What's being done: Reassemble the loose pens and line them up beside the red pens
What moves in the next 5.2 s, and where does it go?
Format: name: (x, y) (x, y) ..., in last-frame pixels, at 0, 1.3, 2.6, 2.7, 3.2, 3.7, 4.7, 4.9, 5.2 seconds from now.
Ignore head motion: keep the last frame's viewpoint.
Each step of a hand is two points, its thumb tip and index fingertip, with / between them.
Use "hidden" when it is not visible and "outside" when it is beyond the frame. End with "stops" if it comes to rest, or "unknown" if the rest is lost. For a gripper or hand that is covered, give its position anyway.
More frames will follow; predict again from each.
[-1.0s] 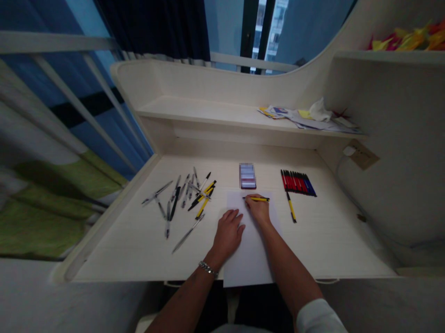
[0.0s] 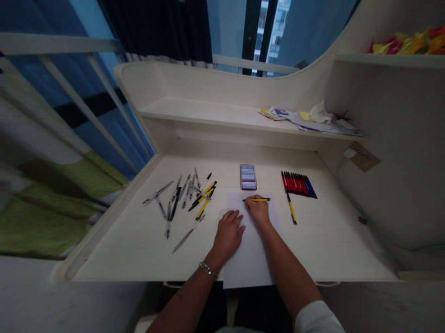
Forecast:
yellow and black pen: (257, 200) (270, 213) (299, 206) (299, 206) (295, 206) stops
yellow and black pen (barrel): (202, 210) (202, 210) (202, 210) (202, 210) (202, 210) (202, 210) (201, 203) (199, 205) (200, 224)
left hand: (243, 226)/(244, 217) (248, 228)/(248, 217) (266, 237)/(264, 230) (266, 238)/(263, 232) (263, 241)/(261, 235) (262, 240)/(260, 235) (202, 208)/(201, 210) (199, 209)/(197, 211) (202, 224)/(200, 225)
right hand: (249, 200)/(247, 201) (286, 200)/(277, 204) (303, 213)/(301, 213) (302, 214)/(300, 213) (298, 214)/(296, 214) (297, 213)/(296, 214) (264, 227)/(261, 224) stops

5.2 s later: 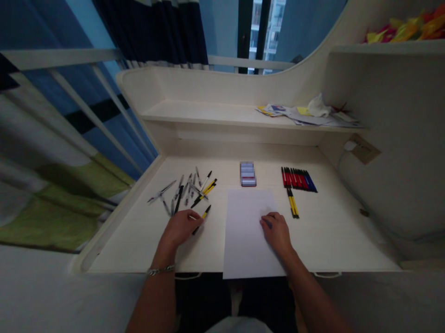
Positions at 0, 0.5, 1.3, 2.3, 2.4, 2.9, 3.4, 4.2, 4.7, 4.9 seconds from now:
yellow and black pen (barrel): (202, 219) (248, 213) (249, 219) (248, 226) (249, 220) (247, 231) stops
black pen grip section: (208, 209) (248, 203) (248, 203) (248, 210) (249, 211) (248, 211) (250, 208) (250, 211) (249, 207) (250, 207)
left hand: (203, 219)/(201, 220) (250, 218)/(250, 218) (243, 223)/(243, 227) (253, 218)/(251, 219) (253, 217)/(250, 220) (251, 217)/(250, 221) (252, 218)/(252, 221) stops
right hand: (263, 221)/(262, 218) (263, 220)/(261, 217) (253, 209)/(255, 210) (250, 201)/(246, 205) stops

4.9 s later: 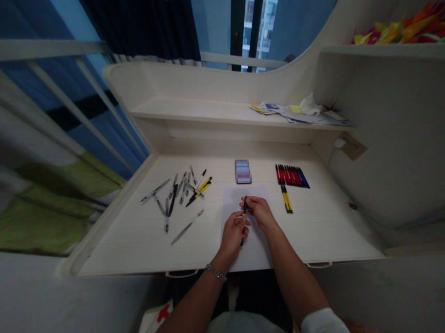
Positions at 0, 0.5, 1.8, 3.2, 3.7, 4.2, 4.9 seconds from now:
yellow and black pen (barrel): (243, 228) (238, 231) (241, 234) (246, 230) (246, 233) (249, 223) (260, 206)
thin pen ink refill: hidden (239, 209) (242, 212) (254, 208) stops
right hand: (245, 199)/(242, 200) (245, 191)/(245, 193) (247, 203)/(246, 206) (247, 216)/(244, 216) (256, 206)/(255, 207) (252, 225)/(250, 224) (262, 207)/(261, 208)

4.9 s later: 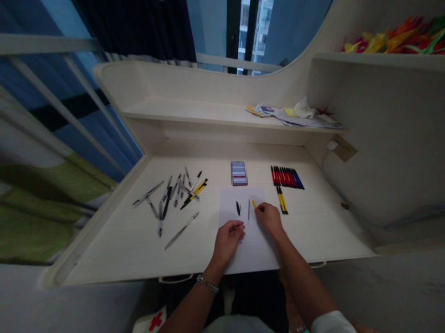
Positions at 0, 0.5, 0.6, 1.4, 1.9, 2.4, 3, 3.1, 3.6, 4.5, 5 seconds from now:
yellow and black pen (barrel): (255, 207) (256, 212) (256, 212) (254, 206) (240, 225) (240, 227) (243, 221) stops
left hand: (245, 227)/(244, 224) (235, 224)/(235, 223) (234, 225)/(234, 224) (236, 226)/(236, 225) (242, 218)/(244, 218) (243, 222)/(243, 221) stops
right hand: (257, 209)/(257, 210) (270, 206)/(268, 209) (270, 207)/(268, 210) (258, 211)/(259, 213) (248, 218)/(244, 220) (255, 211)/(251, 210) (249, 214)/(242, 215) (248, 215)/(241, 216) (249, 207)/(252, 207) (247, 199)/(247, 199) (243, 211)/(244, 213)

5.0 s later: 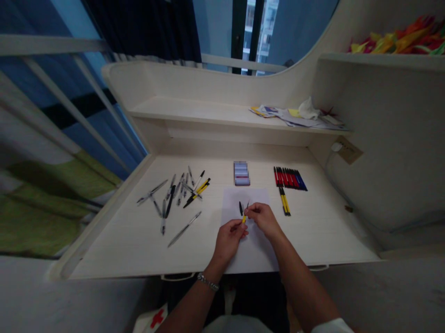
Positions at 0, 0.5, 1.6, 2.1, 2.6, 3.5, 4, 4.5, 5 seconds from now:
yellow and black pen (barrel): (243, 222) (239, 223) (242, 223) (241, 222) (238, 223) (242, 223) (242, 231) (242, 222) (242, 231)
black pen grip section: (241, 208) (241, 208) (241, 208) (241, 208) (244, 201) (248, 195) (245, 207) stops
right hand: (245, 211)/(246, 213) (245, 205)/(244, 205) (249, 194)/(248, 193) (243, 205)/(241, 205) (243, 198)/(244, 199) (248, 194)/(248, 192) (246, 207)/(243, 206) (242, 207)/(245, 205) (245, 204)/(244, 206)

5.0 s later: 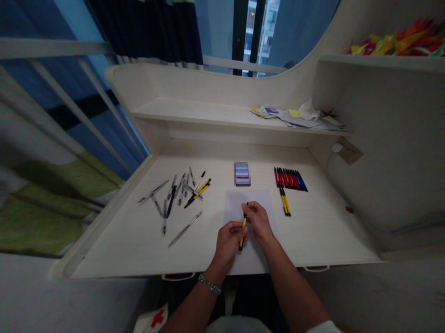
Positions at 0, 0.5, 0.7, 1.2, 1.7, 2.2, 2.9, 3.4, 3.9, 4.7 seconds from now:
yellow and black pen (barrel): (243, 231) (243, 231) (244, 232) (245, 233) (243, 229) (242, 211) (273, 206) (271, 203) (260, 196) (255, 198)
black pen grip section: (246, 210) (246, 209) (246, 211) (246, 212) (244, 215) (226, 206) (260, 217) (259, 210) (246, 196) (245, 197)
left hand: (250, 228)/(246, 226) (250, 227)/(247, 227) (250, 228)/(248, 227) (251, 230)/(247, 227) (248, 231)/(245, 231) (245, 212)/(245, 211) (237, 231)/(239, 223) (239, 230)/(242, 223) (241, 224)/(242, 215) (241, 224)/(242, 214)
right hand: (246, 204)/(245, 207) (247, 205)/(243, 207) (246, 206)/(243, 207) (247, 205)/(243, 209) (243, 208)/(240, 211) (254, 217)/(253, 214) (285, 194)/(278, 199) (281, 187)/(271, 195) (250, 192)/(251, 194) (247, 196)/(245, 198)

